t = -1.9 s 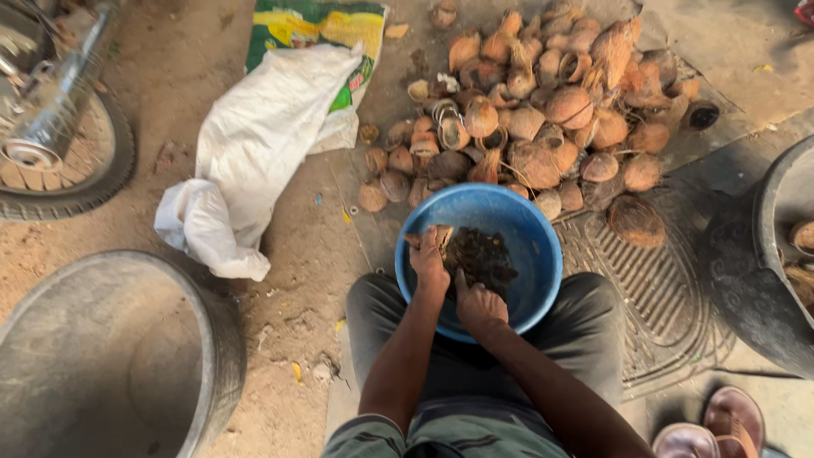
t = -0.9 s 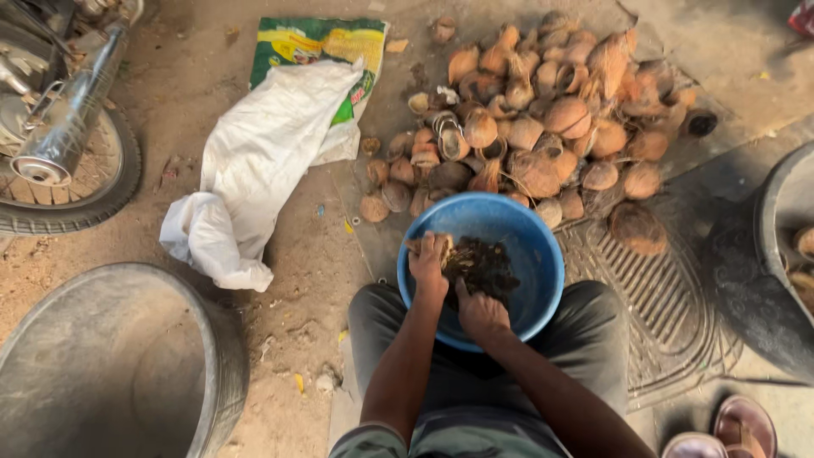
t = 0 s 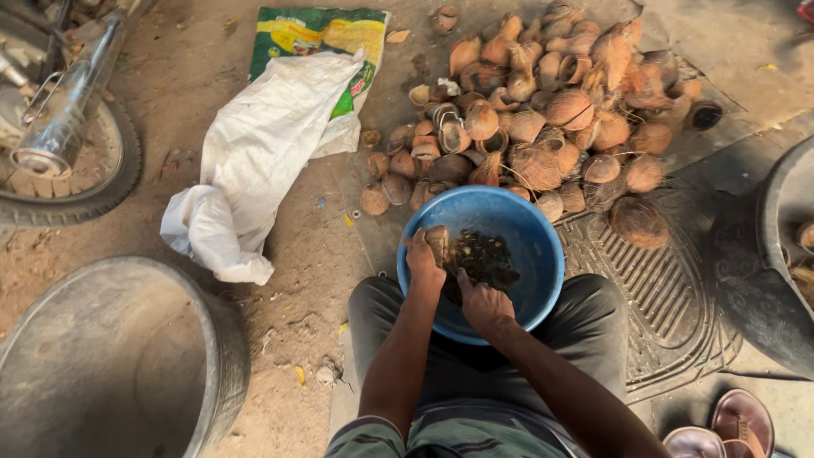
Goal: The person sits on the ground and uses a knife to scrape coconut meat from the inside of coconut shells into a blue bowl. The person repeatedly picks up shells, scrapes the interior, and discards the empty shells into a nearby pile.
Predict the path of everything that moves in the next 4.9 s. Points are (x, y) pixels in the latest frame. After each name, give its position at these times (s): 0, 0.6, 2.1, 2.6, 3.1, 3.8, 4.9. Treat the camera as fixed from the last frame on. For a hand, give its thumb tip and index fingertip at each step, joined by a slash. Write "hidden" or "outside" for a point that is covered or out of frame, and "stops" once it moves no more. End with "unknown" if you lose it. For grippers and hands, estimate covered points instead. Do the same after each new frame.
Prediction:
dark-handled knife: (459, 274) (465, 294) (455, 262) (463, 276) (455, 258) (474, 257) outside
hollow coconut half shell: (434, 244) (446, 240) (435, 237) (436, 244) (427, 238) (437, 244) (812, 233)
left hand: (418, 228)/(424, 229) (436, 219)/(444, 217) (423, 216)/(430, 217) (420, 218)/(431, 221) (403, 232)/(415, 226) (418, 222)/(429, 219) (439, 272)/(437, 272)
right hand: (476, 294)/(466, 267) (465, 298)/(459, 283) (471, 284)/(460, 256) (482, 295)/(469, 266) (469, 282)/(460, 254) (483, 281)/(481, 261) outside

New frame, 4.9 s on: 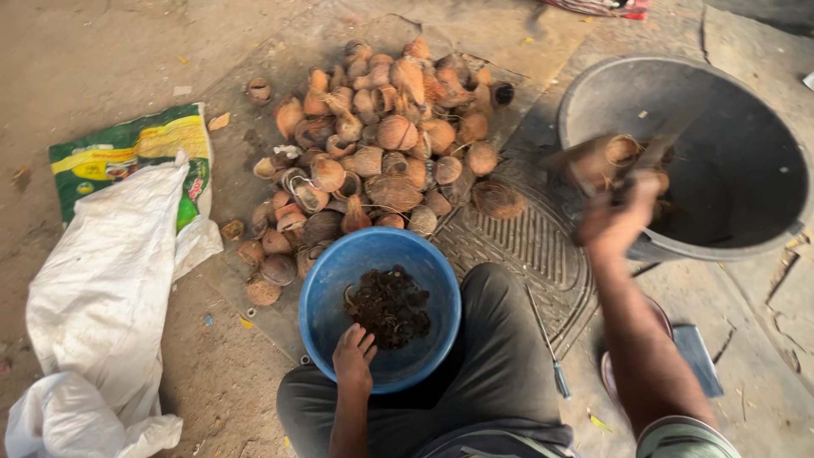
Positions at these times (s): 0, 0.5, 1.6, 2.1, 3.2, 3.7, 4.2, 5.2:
dark-handled knife: (646, 159) (460, 219) hidden hidden (518, 216) (494, 201) (477, 190) (403, 306)
hollow coconut half shell: (600, 159) (586, 134) stops
small coconut half shell: (446, 169) (446, 169) (446, 169) (446, 169) (446, 169) (446, 169) (446, 169) (349, 310)
large hairy coconut: (392, 192) (392, 192) (383, 197) (556, 243) (577, 271) stops
oval brown husked coconut: (499, 200) (499, 200) (499, 200) (499, 200) (534, 244) stops
grey-brown husked coconut: (454, 190) (454, 190) (454, 190) (454, 190) (454, 190) (467, 202) (510, 215) (489, 222)
left hand: (355, 328)/(357, 326) (371, 331)/(355, 323) (368, 347)/(361, 343) (368, 349)/(360, 342) (370, 356)/(360, 351) (365, 356)/(356, 352) (367, 358)/(359, 353) (322, 305)/(348, 285)
right hand: (646, 182)/(626, 183) (448, 229)/(453, 231) (399, 222)/(405, 182) (549, 264)/(577, 237) (509, 235)/(518, 210) (471, 221)/(484, 220) (472, 204)/(480, 191) (414, 322)/(415, 323)

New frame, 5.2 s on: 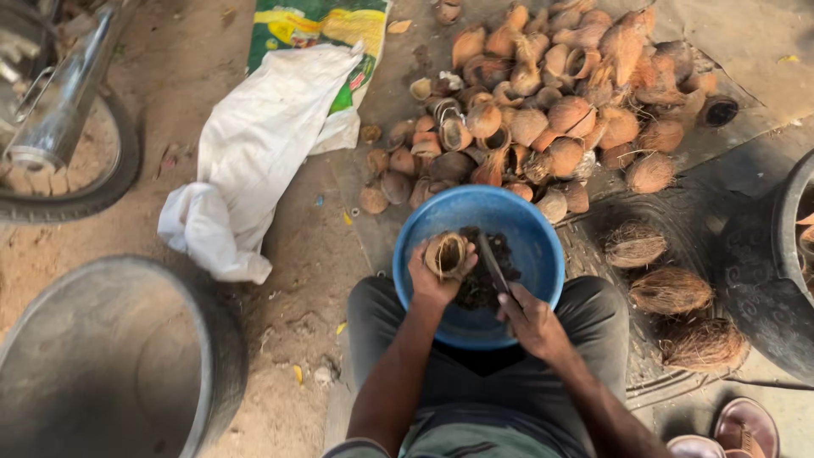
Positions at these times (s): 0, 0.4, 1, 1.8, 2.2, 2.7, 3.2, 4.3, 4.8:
dark-handled knife: (499, 277) (490, 305) (465, 297) (475, 278) (474, 284) (457, 293) (454, 274) stops
small coconut half shell: (446, 254) (444, 249) (452, 259) (450, 253) (444, 254) (447, 259) (434, 243) (439, 244) (445, 243)
left hand: (423, 237)/(454, 232) (420, 232)/(450, 227) (440, 239)/(452, 232) (444, 226)/(446, 227) (433, 228)/(440, 231) (443, 239)/(445, 235) (429, 220)/(431, 227) (437, 226)/(436, 232) (452, 225)/(451, 224)
right hand: (502, 297)/(500, 298) (502, 325)/(498, 294) (470, 311)/(481, 310) (489, 291)/(490, 287) (489, 298)/(491, 293) (459, 301)/(472, 307) (468, 284)/(471, 282) (468, 290)/(470, 283) (472, 292)/(474, 283)

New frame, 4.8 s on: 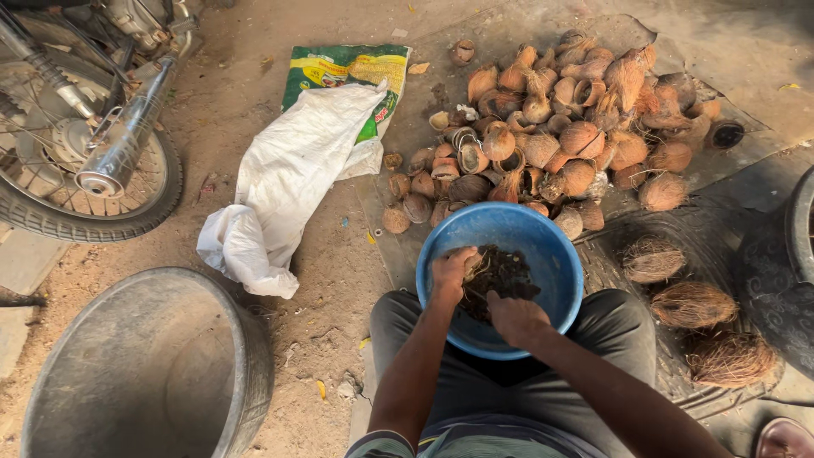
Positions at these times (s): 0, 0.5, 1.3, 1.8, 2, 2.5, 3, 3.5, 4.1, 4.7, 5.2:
dark-handled knife: (481, 295) (478, 295) (481, 296) (479, 299) (494, 321) (475, 292) (475, 299) (471, 295) (479, 290) (476, 305) (470, 313)
small coconut half shell: (467, 263) (458, 267) (461, 272) (458, 271) (459, 273) (455, 268) (453, 271) (455, 262) (451, 264) (448, 266) (444, 268)
left hand: (473, 246)/(472, 246) (450, 242)/(456, 247) (453, 254)/(455, 260) (451, 246)/(462, 249) (455, 256)/(462, 256) (443, 250)/(448, 254) (443, 252)/(451, 249) (453, 246)/(455, 240) (437, 243)/(445, 239) (427, 245)/(448, 243) (426, 253)/(441, 247)
right hand: (495, 310)/(496, 302) (486, 307)/(492, 302) (494, 308)/(496, 302) (493, 319)/(492, 307) (480, 316)/(485, 316) (487, 306)/(490, 298) (487, 311)/(493, 304) (487, 304)/(490, 291) (481, 299)/(486, 298) (471, 309)/(463, 293) (463, 310)/(460, 294)

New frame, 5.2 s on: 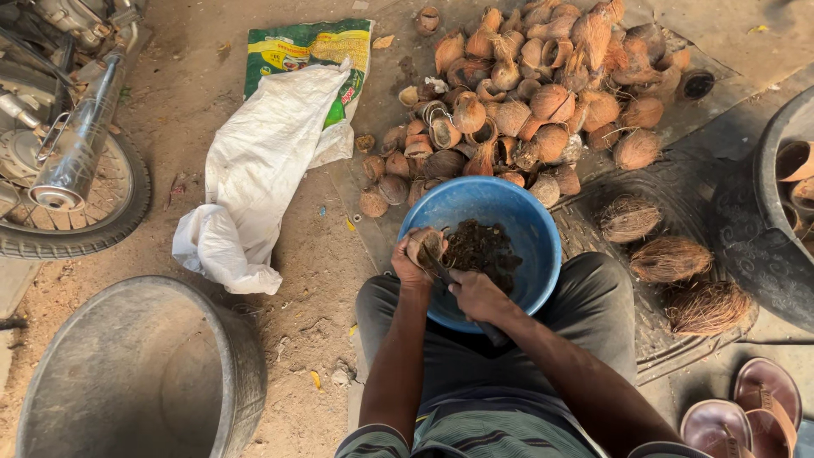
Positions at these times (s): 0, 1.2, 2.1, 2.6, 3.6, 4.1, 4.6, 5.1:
dark-handled knife: (455, 289) (452, 289) (450, 292) (460, 277) (475, 269) (526, 263) (715, 282) (612, 288)
small coconut half shell: (426, 247) (424, 246) (424, 247) (440, 240) (432, 246) (497, 261) hidden hidden
left hand: (406, 234)/(421, 226) (403, 226)/(423, 223) (403, 231)/(423, 225) (442, 226)/(438, 221) (410, 228)/(426, 223) (459, 246)/(480, 242) (380, 215)/(372, 212) (415, 217)/(410, 189)
right hand: (449, 287)/(444, 271) (446, 283)/(441, 268) (440, 280)/(434, 272) (459, 283)/(461, 267) (478, 282)/(482, 272) (513, 262)/(517, 255) (746, 254)/(748, 250) (602, 277)/(601, 272)

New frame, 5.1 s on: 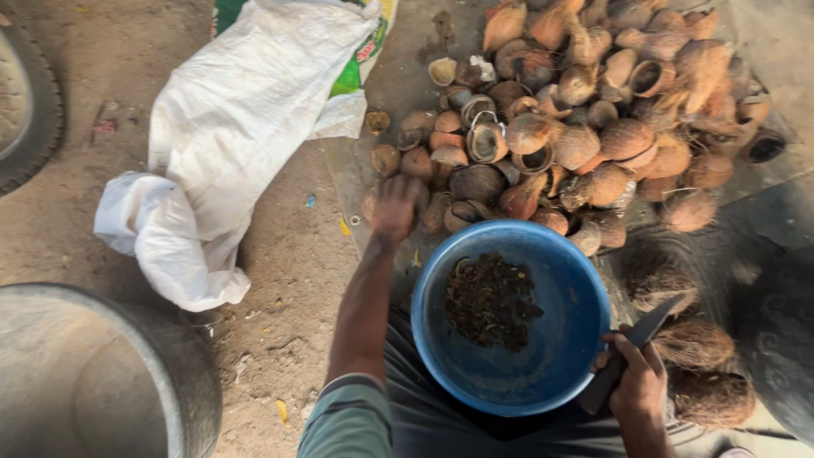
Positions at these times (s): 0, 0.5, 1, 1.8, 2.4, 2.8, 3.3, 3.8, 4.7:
dark-handled knife: (628, 352) (571, 336) (676, 309) (491, 329) (532, 352) (536, 326) (711, 314) (697, 341) (548, 305)
small round coconut: (407, 195) (579, 316) (659, 321) hidden hidden hidden hidden hidden hidden
small round coconut: hidden hidden hidden (312, 311) (323, 291) (471, 295) (663, 295) (669, 336) (659, 338)
cracked brown coconut shell: (466, 216) (466, 216) (466, 216) (466, 216) (466, 216) (466, 216) (466, 216) (461, 200) (506, 313)
left hand: (415, 210)/(416, 177) (567, 342)/(567, 284) (471, 275)/(460, 251) (345, 301)/(295, 288) (345, 287)/(303, 270) (489, 306)/(466, 265) (436, 209)/(429, 195) (451, 200)/(447, 192) (485, 305)/(473, 253)
right hand: (621, 339)/(618, 329) (591, 313)/(560, 295) (633, 333)/(682, 313) (475, 320)/(472, 304) (516, 349)/(514, 334) (520, 325)/(525, 297) (674, 313)/(678, 309) (659, 331)/(692, 339) (515, 307)/(525, 285)

